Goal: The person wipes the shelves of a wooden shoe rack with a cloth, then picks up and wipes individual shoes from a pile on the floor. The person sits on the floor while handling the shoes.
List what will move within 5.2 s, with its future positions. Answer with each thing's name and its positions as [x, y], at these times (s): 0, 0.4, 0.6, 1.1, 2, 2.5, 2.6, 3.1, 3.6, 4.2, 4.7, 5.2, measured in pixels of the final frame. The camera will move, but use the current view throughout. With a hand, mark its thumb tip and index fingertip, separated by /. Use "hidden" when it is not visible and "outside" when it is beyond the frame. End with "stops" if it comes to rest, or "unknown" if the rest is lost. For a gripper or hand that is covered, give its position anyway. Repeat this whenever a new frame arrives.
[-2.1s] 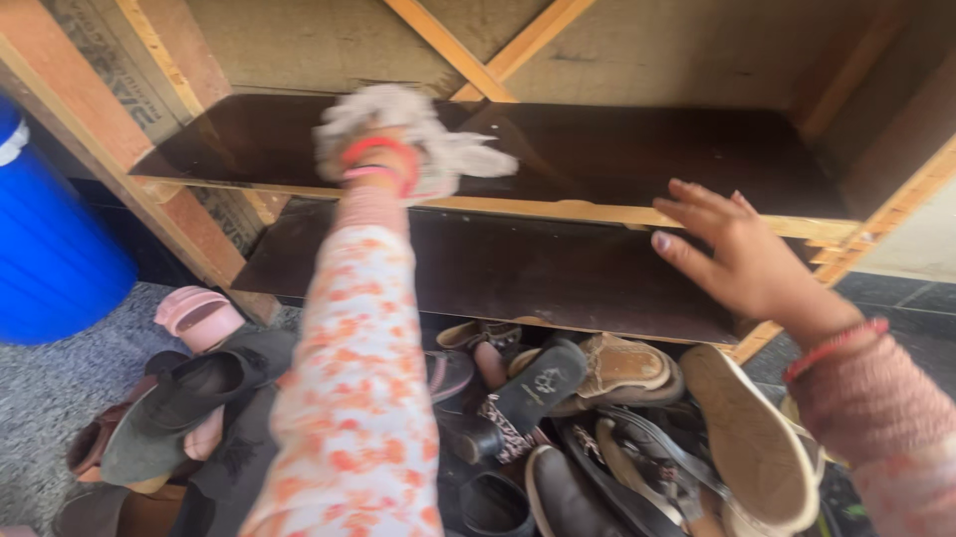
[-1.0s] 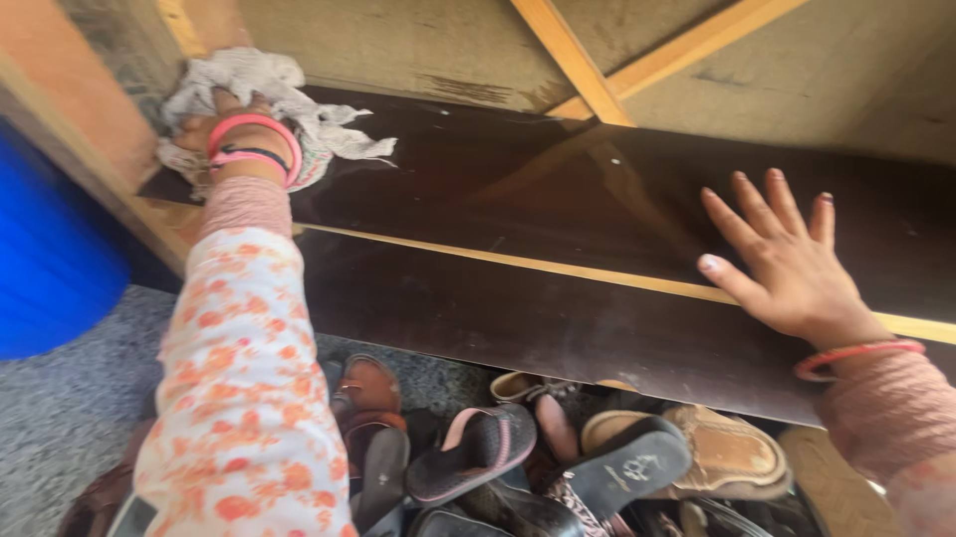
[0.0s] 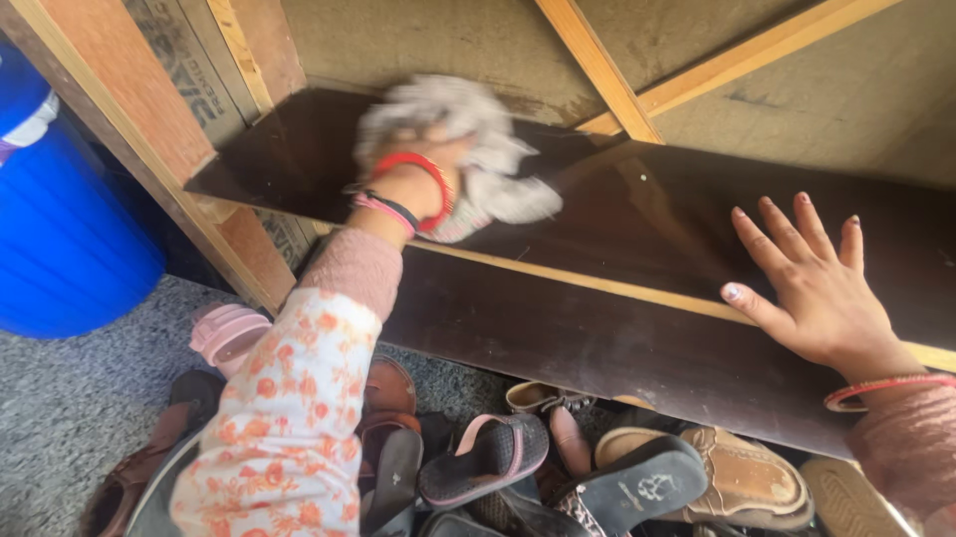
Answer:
grey-beige cleaning cloth: [451, 149] [331, 119] [278, 127] [300, 165] [821, 319] outside outside outside outside [781, 379] [721, 332] [683, 350]
left hand: [444, 181]/[463, 134] [353, 134]/[342, 104] [298, 142]/[279, 115] [343, 177]/[326, 148] [849, 353]/[848, 328] outside/[937, 409] outside outside outside [673, 484]/[673, 413] [657, 441]/[661, 389] [667, 436]/[665, 388]
right hand: [723, 294]/[743, 210] [734, 293]/[751, 214] [725, 285]/[745, 206] [709, 277]/[728, 205] outside outside outside outside outside [773, 411]/[790, 356] [717, 373]/[716, 343] [685, 402]/[691, 361]

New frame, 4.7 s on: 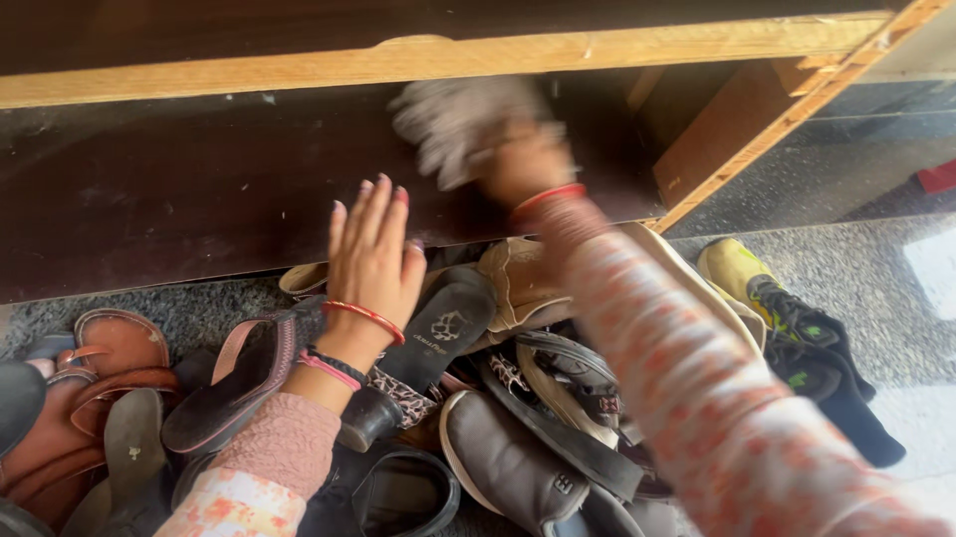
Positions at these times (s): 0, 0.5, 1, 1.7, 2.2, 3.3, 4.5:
grey-beige cleaning cloth: [475, 131] [439, 159] [553, 135] [576, 116] [342, 173] [334, 169] [295, 132]
left hand: [412, 245]/[397, 192] [423, 238]/[406, 191] [415, 244]/[396, 197] [419, 237]/[402, 189] [405, 225]/[383, 179] [419, 195]/[355, 140] [340, 118]/[300, 93]
right hand: [482, 174]/[477, 146] [456, 210]/[452, 168] [541, 162]/[572, 135] [569, 133]/[578, 107] [398, 223]/[379, 183] [517, 203]/[484, 171] [509, 245]/[535, 154]

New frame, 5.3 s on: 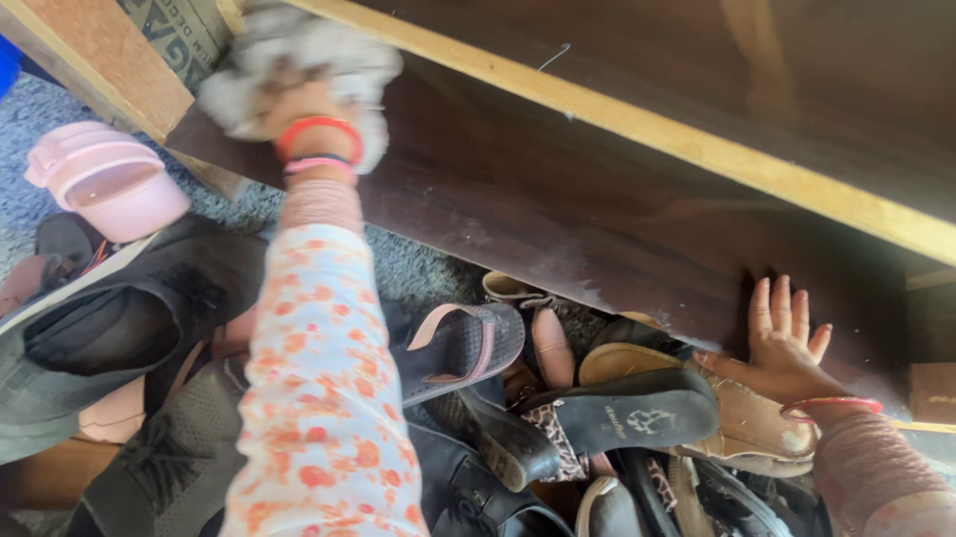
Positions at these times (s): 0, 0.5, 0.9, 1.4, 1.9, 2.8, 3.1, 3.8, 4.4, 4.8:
grey-beige cleaning cloth: [302, 82] [490, 141] [262, 91] [555, 205] [247, 135] [254, 120] [620, 186] [256, 89] [689, 213] [791, 281]
left hand: [363, 105]/[336, 68] [523, 162]/[517, 119] [323, 117]/[287, 83] [562, 233]/[546, 196] [319, 164]/[284, 135] [329, 116]/[296, 82] [613, 207]/[614, 184] [319, 103]/[274, 68] [710, 259]/[721, 219] [782, 342]/[795, 303]
right hand: [701, 363]/[768, 280] [703, 362]/[765, 279] [703, 359]/[769, 277] [701, 358]/[767, 279] [704, 353]/[773, 275] [707, 338]/[773, 273] [704, 340]/[766, 278] [699, 343]/[768, 281] [742, 323]/[774, 288] [915, 342]/[851, 306]

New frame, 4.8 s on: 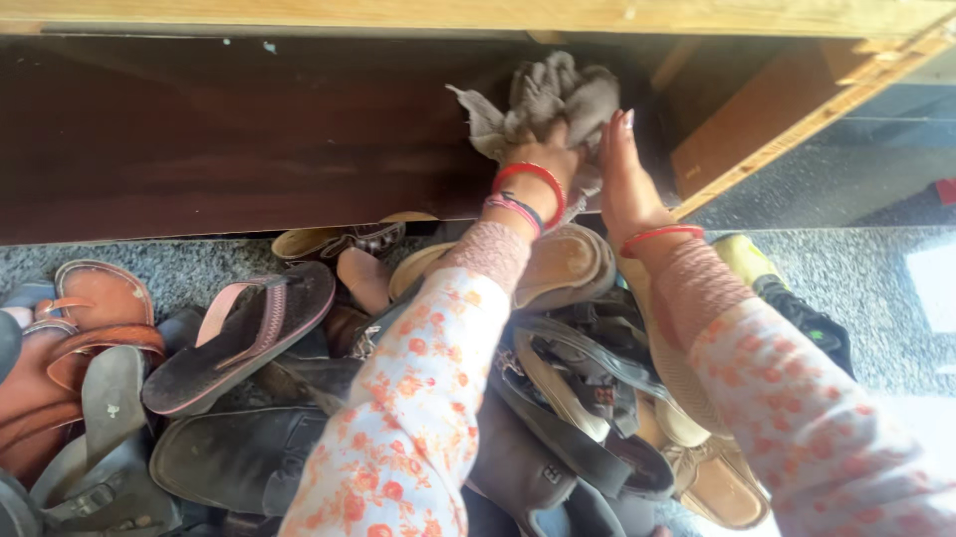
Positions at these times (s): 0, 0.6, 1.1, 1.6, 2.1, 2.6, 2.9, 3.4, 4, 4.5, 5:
grey-beige cleaning cloth: [545, 116] [651, 218] [787, 395] outside outside [948, 506] outside stops
left hand: [574, 177]/[573, 137] [636, 213]/[639, 189] [737, 362]/[742, 329] outside [819, 511]/[816, 478] outside outside outside outside outside outside
right hand: [645, 123]/[607, 117] [830, 219]/[784, 185] [799, 420]/[846, 299] outside outside outside [909, 398]/[932, 347] outside/[828, 534] outside outside/[526, 517] outside

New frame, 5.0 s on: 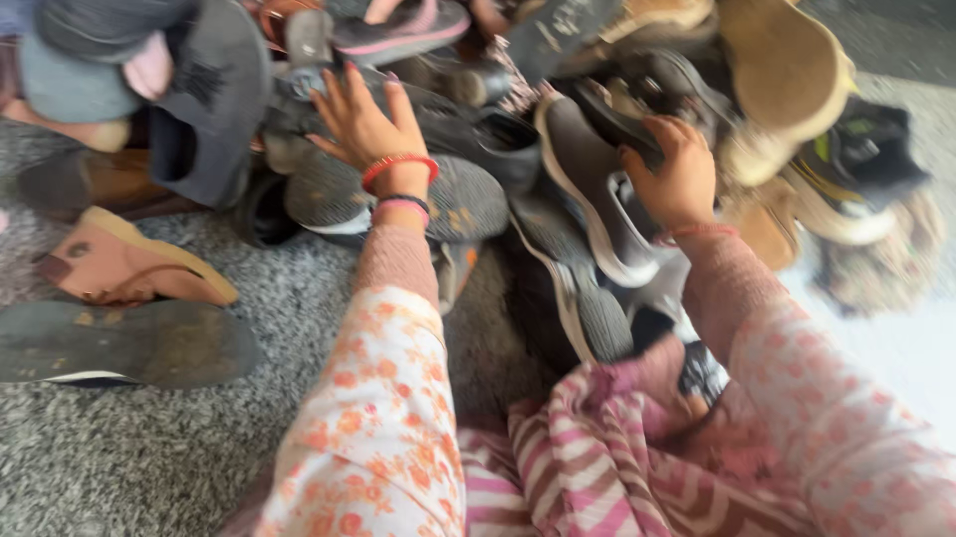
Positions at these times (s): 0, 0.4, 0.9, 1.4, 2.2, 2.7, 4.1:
dark grey lace-up sneaker: [400, 197] [400, 197] [400, 197] [400, 197] [400, 197] [400, 197] [438, 217]
left hand: [395, 84]/[351, 65] [368, 60]/[346, 76] [281, 66]/[263, 89] [359, 89]/[257, 89] [329, 256]/[316, 265] [372, 266]/[360, 261] [391, 172]/[391, 196]
right hand: [628, 157]/[646, 124] [651, 169]/[676, 146] [650, 165]/[682, 128] [664, 183]/[695, 149] [535, 216]/[545, 200] [529, 137]/[540, 137] [546, 241]/[542, 241]

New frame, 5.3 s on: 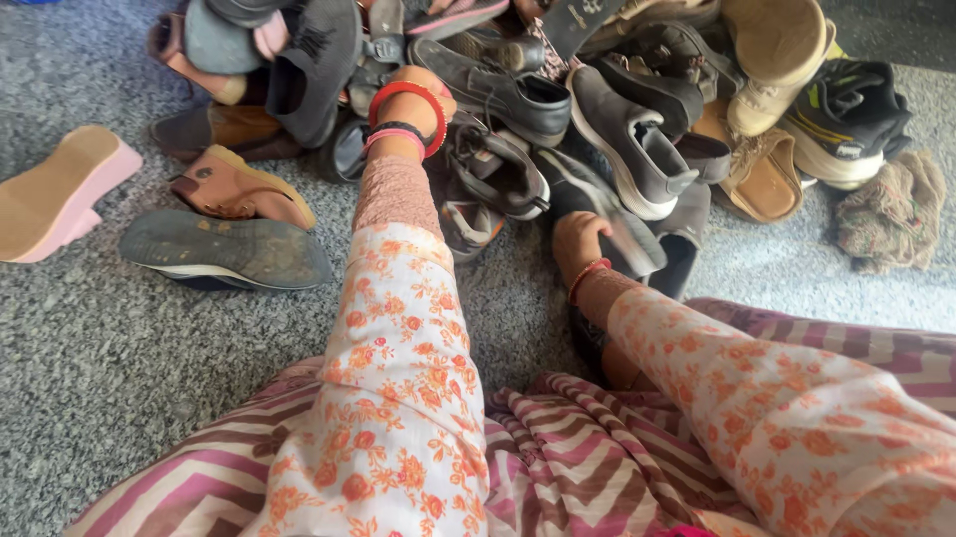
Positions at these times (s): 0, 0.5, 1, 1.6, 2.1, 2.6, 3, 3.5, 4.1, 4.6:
dark grey lace-up sneaker: [490, 164] [490, 164] [490, 164] [490, 164] [440, 153] [458, 147] [463, 144] outside [510, 76] [516, 52]
dark grey lace-up sneaker: [600, 209] [587, 182] [543, 71] [447, 245] [440, 230] [431, 223] [443, 223] [374, 58] [433, 102] [439, 97]
left hand: [444, 111]/[439, 110] [368, 64]/[362, 66] [346, 75]/[339, 76] [403, 206]/[398, 204] [435, 204]/[429, 202] [453, 213]/[448, 210] [444, 191]/[439, 188] [453, 63]/[446, 60] [501, 193]/[485, 177] [554, 115]/[522, 84]
right hand: [577, 234]/[585, 220] [618, 168]/[634, 145] [597, 40]/[619, 25] [448, 194]/[460, 178] [458, 170]/[477, 168] [514, 213]/[501, 195] [503, 191]/[482, 173] [489, 64]/[476, 18] [520, 178]/[490, 145] [538, 130]/[538, 106]

